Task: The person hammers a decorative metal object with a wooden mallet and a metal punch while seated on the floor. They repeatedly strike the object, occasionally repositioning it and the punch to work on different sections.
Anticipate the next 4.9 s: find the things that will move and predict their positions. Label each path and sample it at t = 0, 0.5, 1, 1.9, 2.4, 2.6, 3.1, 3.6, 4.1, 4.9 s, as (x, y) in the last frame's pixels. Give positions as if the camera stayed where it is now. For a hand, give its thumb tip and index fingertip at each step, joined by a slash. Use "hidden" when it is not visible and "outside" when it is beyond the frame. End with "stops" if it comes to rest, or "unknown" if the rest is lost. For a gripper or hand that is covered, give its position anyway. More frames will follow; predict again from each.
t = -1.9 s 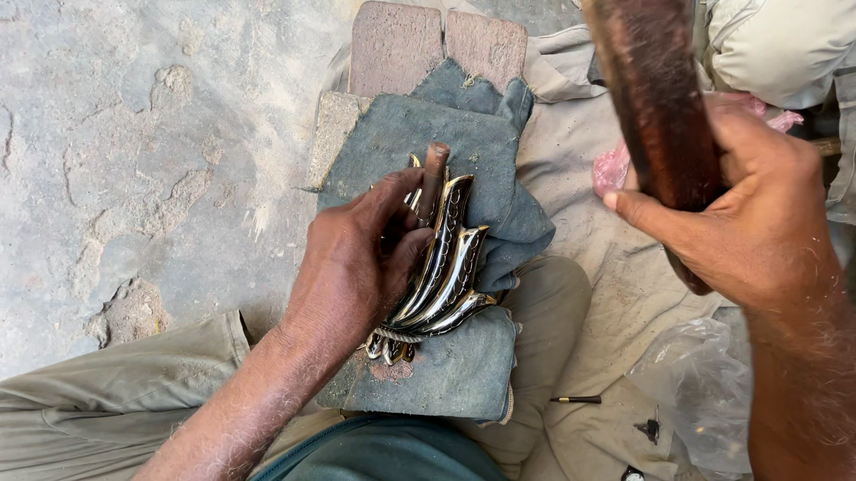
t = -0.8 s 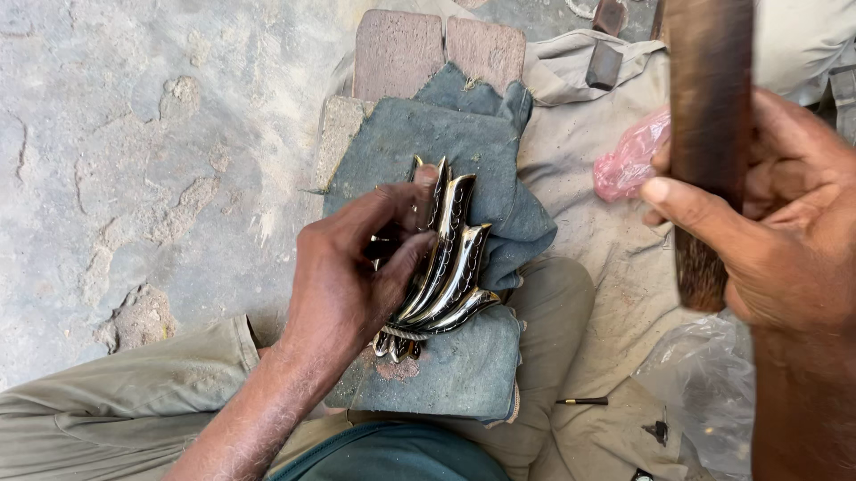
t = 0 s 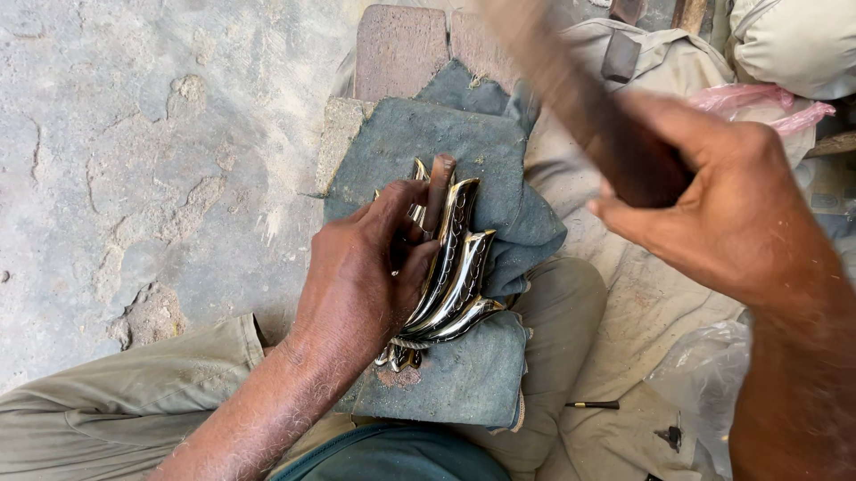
dark wooden mallet stick: (588, 114) (635, 136) (542, 156) (694, 165) (572, 155) (616, 129) (600, 172) (591, 273) (585, 322) (693, 268)
metal punch: (436, 195) (443, 203) (441, 201) (440, 209) (457, 205) (450, 203) (452, 221) (486, 252) (501, 281) (484, 224)
left hand: (432, 250)/(426, 197) (432, 247)/(439, 190) (427, 254)/(436, 200) (431, 258)/(437, 208) (433, 253)/(448, 201) (431, 254)/(442, 203) (428, 266)/(443, 220) (445, 272)/(478, 244) (468, 276)/(497, 275) (449, 265)/(472, 223)
right hand: (580, 207)/(562, 114) (597, 227)/(623, 149) (586, 230)/(588, 143) (621, 256)/(647, 212) (602, 249)/(600, 197) (588, 218)/(580, 165) (611, 251)/(608, 201) (594, 332)/(610, 287) (554, 369)/(569, 348) (596, 326)/(622, 299)

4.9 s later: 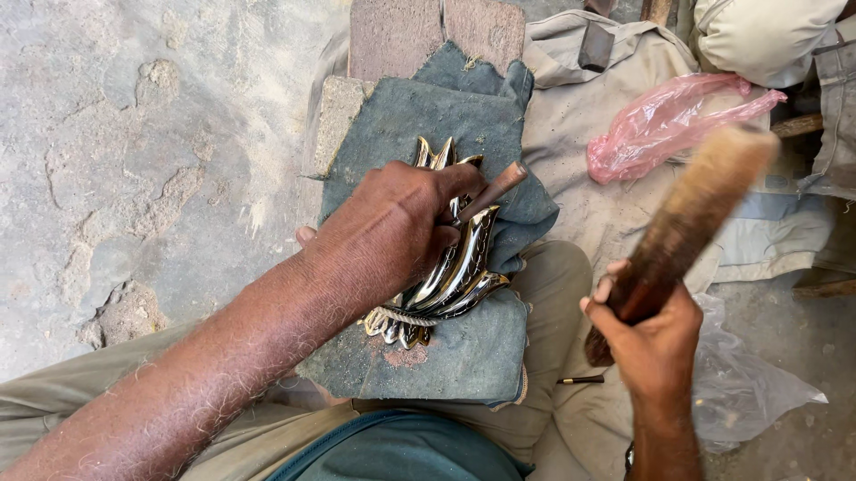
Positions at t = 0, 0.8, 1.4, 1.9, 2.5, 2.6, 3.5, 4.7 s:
dark wooden mallet stick: (677, 240) (584, 209) (578, 181) (514, 158) (648, 94) (630, 115) (667, 276) hidden
metal punch: (488, 195) (492, 204) (467, 201) (395, 214) (396, 228) (398, 231) (504, 238) (396, 264)
left hand: (454, 237)/(476, 195) (451, 240)/(483, 193) (438, 245)/(454, 191) (418, 249)/(393, 214) (424, 255)/(394, 210) (425, 259)/(396, 210) (450, 260)/(487, 234) (400, 307)/(397, 258)
right hand: (587, 301)/(612, 273) (587, 271)/(589, 238) (626, 240)/(626, 191) (635, 190)/(595, 126) (582, 232)/(625, 143) (578, 251)/(607, 174) (591, 332)/(609, 315) (603, 382)/(627, 355)

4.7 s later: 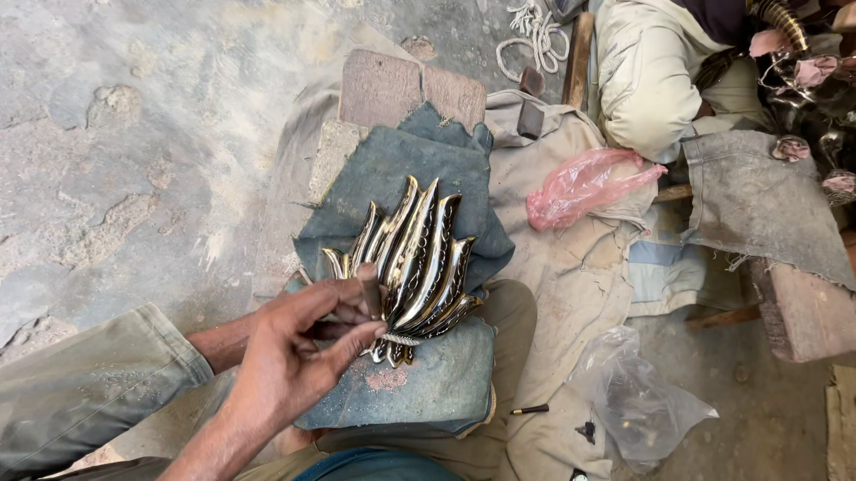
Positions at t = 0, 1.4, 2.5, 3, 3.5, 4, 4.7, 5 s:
dark wooden mallet stick: hidden hidden (597, 250) (543, 203) (471, 198) (481, 214) (609, 247) (554, 302)
metal punch: (372, 294) (341, 306) (453, 235) (437, 241) (386, 255) (374, 265) (450, 261) (469, 274)
left hand: (374, 334)/(373, 288) (351, 345)/(350, 326) (425, 278)/(452, 230) (419, 290)/(436, 237) (409, 285)/(383, 247) (401, 290)/(373, 248) (419, 293)/(439, 257) (425, 284)/(462, 263)
right hand: (548, 401)/(565, 376) (586, 359)/(617, 297) (583, 323)/(601, 271) (584, 274)/(586, 205) (555, 246)/(537, 175) (571, 270)/(573, 209) (573, 329)/(596, 309) (550, 369)/(564, 353)

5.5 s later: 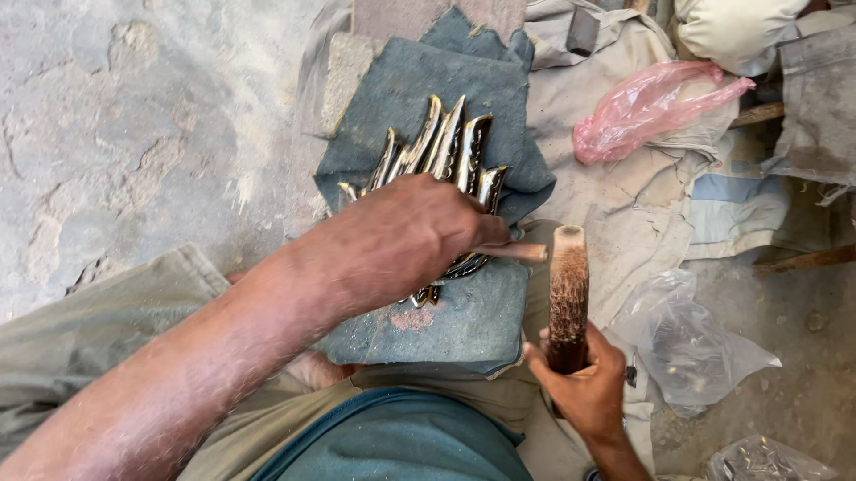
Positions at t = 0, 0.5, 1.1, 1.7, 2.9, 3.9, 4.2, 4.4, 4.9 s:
dark wooden mallet stick: (568, 305) (564, 331) (679, 262) (662, 130) (457, 154) (760, 53) (498, 144) (525, 83) (721, 78)
metal punch: (510, 251) (455, 425) (457, 170) (486, 180) (399, 220) (402, 214) (412, 209) (410, 211) (420, 209)
left hand: (479, 233)/(510, 233) (440, 444)/(460, 405) (446, 221)/(452, 176) (445, 224)/(473, 164) (431, 235)/(391, 199) (432, 233)/(397, 200) (440, 232)/(402, 196) (438, 231)/(402, 206) (434, 241)/(420, 183)
right hand: (531, 353)/(546, 340) (542, 330)/(548, 323) (602, 323)/(627, 278) (667, 232)/(666, 164) (612, 179)/(566, 79) (632, 191)/(677, 46) (652, 205)/(614, 92) (613, 209)/(587, 82) (628, 219)/(661, 161)

